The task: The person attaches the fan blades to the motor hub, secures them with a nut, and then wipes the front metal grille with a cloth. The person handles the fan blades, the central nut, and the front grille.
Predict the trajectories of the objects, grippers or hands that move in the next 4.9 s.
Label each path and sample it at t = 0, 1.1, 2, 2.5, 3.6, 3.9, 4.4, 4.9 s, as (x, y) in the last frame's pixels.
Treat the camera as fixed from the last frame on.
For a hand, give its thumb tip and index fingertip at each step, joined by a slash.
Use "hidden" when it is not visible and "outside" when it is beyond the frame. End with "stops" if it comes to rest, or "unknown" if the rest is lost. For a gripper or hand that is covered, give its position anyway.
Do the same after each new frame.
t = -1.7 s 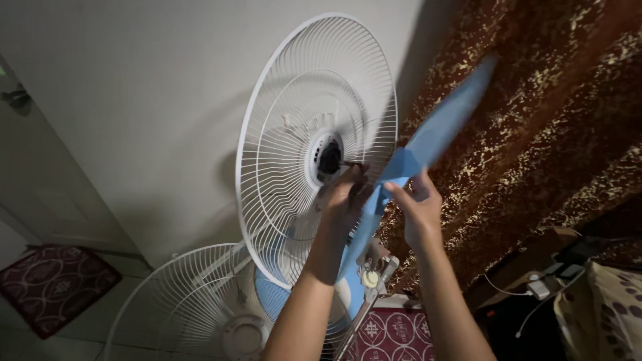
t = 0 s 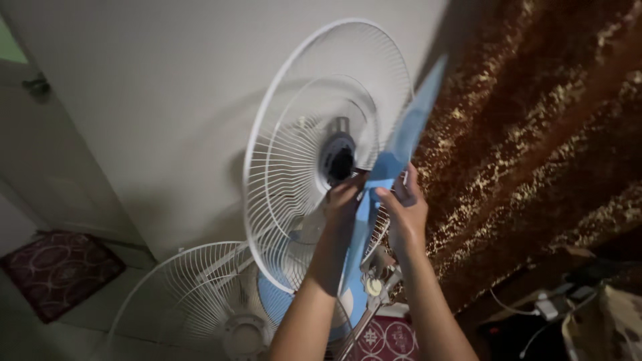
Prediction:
blue three-blade fan propeller: (384, 175) (356, 162) (342, 173) (342, 169) (369, 188) (343, 205) (294, 201) (294, 201)
fan body with white rear grille: (339, 160) (313, 152) (248, 192) (270, 189) (370, 187) (345, 173) stops
left hand: (371, 191)/(370, 176) (331, 173)/(344, 176) (225, 188)/(154, 161) (217, 203)/(190, 171) (203, 200)/(200, 164) (183, 248)/(136, 214) (180, 302)/(162, 282) (280, 258)/(254, 241)
right hand: (379, 192)/(405, 161) (352, 179)/(390, 142) (336, 187)/(355, 155) (329, 185)/(351, 152) (351, 215)/(382, 166) (353, 228)/(372, 178) (349, 213)/(347, 206) (335, 231)/(330, 220)

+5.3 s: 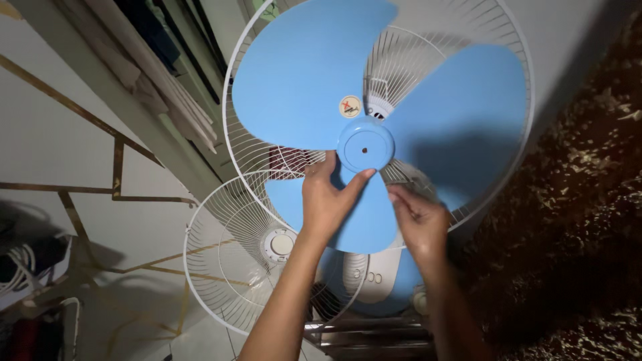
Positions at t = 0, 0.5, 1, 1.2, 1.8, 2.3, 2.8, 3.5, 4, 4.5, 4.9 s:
blue three-blade fan propeller: (365, 148) (369, 150) (372, 151) (374, 153) (372, 153) (369, 154) (366, 138) (373, 131) (376, 140) (375, 140) (375, 149)
fan body with white rear grille: (374, 124) (374, 124) (374, 124) (374, 124) (374, 124) (374, 124) (374, 124) (406, 96) (393, 113) (398, 109) (399, 106)
left hand: (370, 175)/(336, 151) (366, 167)/(343, 146) (358, 161)/(343, 148) (355, 158)/(348, 153) (353, 158)/(346, 152) (351, 161)/(338, 154) (357, 161)/(324, 142) (394, 160)/(341, 103) (414, 161)/(340, 96) (414, 165)/(348, 97) (409, 167)/(354, 116)
right hand: (393, 197)/(391, 184) (385, 201)/(382, 187) (411, 178)/(410, 169) (391, 153)/(399, 125) (381, 146)/(385, 131) (381, 146)/(381, 132) (436, 67)/(427, 56) (408, 112)/(386, 105) (392, 130)/(385, 119) (389, 134)/(378, 125) (380, 127)/(366, 119)

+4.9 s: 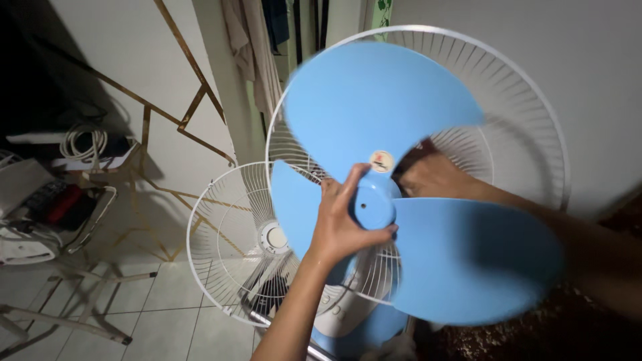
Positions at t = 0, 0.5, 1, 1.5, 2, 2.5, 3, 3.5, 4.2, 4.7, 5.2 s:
blue three-blade fan propeller: (370, 203) (346, 213) (337, 220) (340, 215) (345, 210) (352, 201) (352, 201) (356, 201) (358, 202) (363, 203) (368, 201)
fan body with white rear grille: (409, 178) (396, 179) (389, 179) stops
left hand: (391, 233)/(368, 167) (368, 240)/(323, 166) (361, 245)/(305, 176) (363, 240)/(311, 168) (370, 236)/(311, 164) (389, 228)/(313, 159) (391, 224)/(313, 159) (391, 227)/(316, 159) (391, 224)/(320, 160) (397, 221)/(318, 166) (402, 222)/(333, 161)
right hand: (398, 187)/(391, 174) (410, 176)/(403, 166) (385, 183)/(373, 176) (377, 184)/(367, 179) (378, 184)/(372, 182) (373, 191)/(370, 189) (378, 196)/(372, 186) (378, 193)/(370, 185) (461, 68)/(448, 41) (488, 61)/(460, 40) (488, 63)/(468, 44)

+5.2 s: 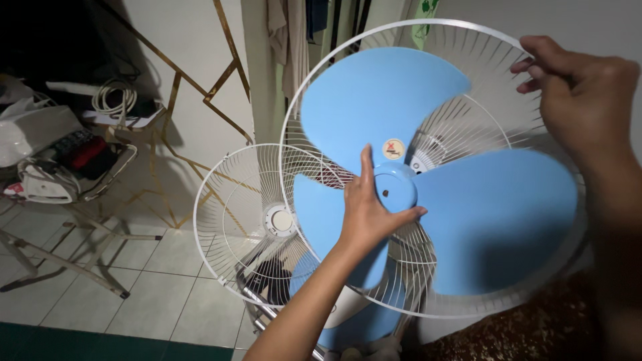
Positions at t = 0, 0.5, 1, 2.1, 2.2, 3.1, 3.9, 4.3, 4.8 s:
blue three-blade fan propeller: (392, 190) (394, 190) (389, 181) (387, 182) (387, 181) (383, 178) (383, 176) (380, 178) (386, 172)
left hand: (424, 214)/(362, 146) (426, 215)/(365, 146) (385, 226)/(333, 165) (399, 204)/(375, 158) (399, 203)/(375, 157) (298, 199)/(264, 180) (306, 209)/(277, 188) (301, 214)/(269, 190) (295, 214)/(263, 191)
right hand: (541, 60)/(523, 38) (545, 63)/(525, 46) (509, 137)/(512, 107) (495, 59)/(509, 54) (500, 62)/(508, 59) (507, 208)/(525, 191) (494, 145)/(513, 120) (455, 140)/(467, 125) (447, 145)/(456, 115)

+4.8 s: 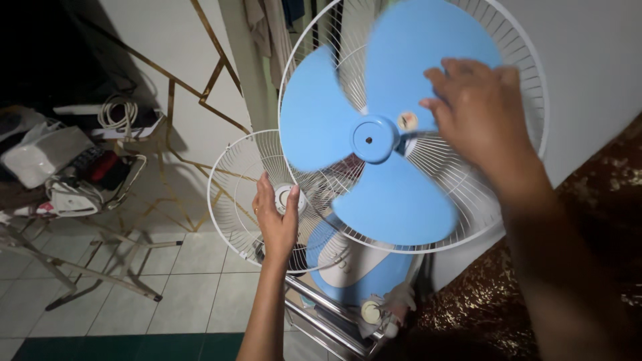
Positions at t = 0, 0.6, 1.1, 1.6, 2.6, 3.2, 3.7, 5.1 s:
blue three-blade fan propeller: (374, 138) (380, 138) (378, 139) (376, 137) (383, 151) (383, 151) (383, 151) (395, 125)
cream plastic blade nut: (372, 312) (372, 312) (372, 312) (372, 312) (372, 312) (373, 304) (373, 300) (351, 274)
left hand: (297, 189)/(265, 173) (296, 193)/(266, 176) (301, 198)/(268, 178) (299, 201)/(267, 181) (332, 237)/(330, 222) (375, 327)/(379, 311) (373, 316)/(371, 303) (345, 281)/(345, 274)
right hand: (423, 103)/(428, 76) (426, 151)/(423, 132) (429, 96)/(433, 69) (412, 108)/(420, 87) (404, 181)/(392, 178) (388, 219)/(377, 213) (390, 218)/(380, 209) (468, 110)/(470, 102)

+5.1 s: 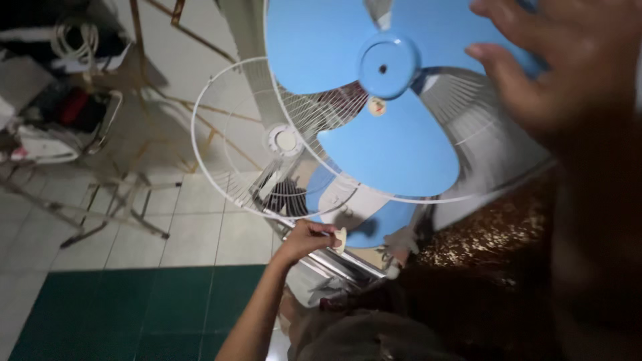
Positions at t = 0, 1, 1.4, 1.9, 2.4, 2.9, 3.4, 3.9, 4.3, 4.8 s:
blue three-blade fan propeller: (388, 65) (381, 83) (378, 87) (362, 92) stops
cream plastic blade nut: (340, 240) (323, 128) (335, 120) (354, 101) (356, 98) stops
fan body with white rear grille: (403, 66) (403, 66) (403, 66) (403, 66) (403, 66) (392, 79) (395, 78) (398, 78) stops
left hand: (336, 242)/(336, 234) (326, 142)/(316, 119) (338, 135)/(327, 111) (355, 114)/(342, 87) (358, 115)/(349, 83) (359, 112)/(344, 86) (365, 106)/(344, 109) (348, 118)/(362, 90) (363, 109)/(349, 89) (373, 99)/(337, 114)
right hand: (487, 41)/(491, 29) (515, 38)/(522, 24) (504, 45)/(515, 22) (495, 72)/(518, 29) (521, 50)/(535, 11) (520, 34)/(530, 18) (522, 36)/(532, 13) (525, 35)/(532, 9) (523, 34)/(527, 20) (528, 38)/(539, 9)

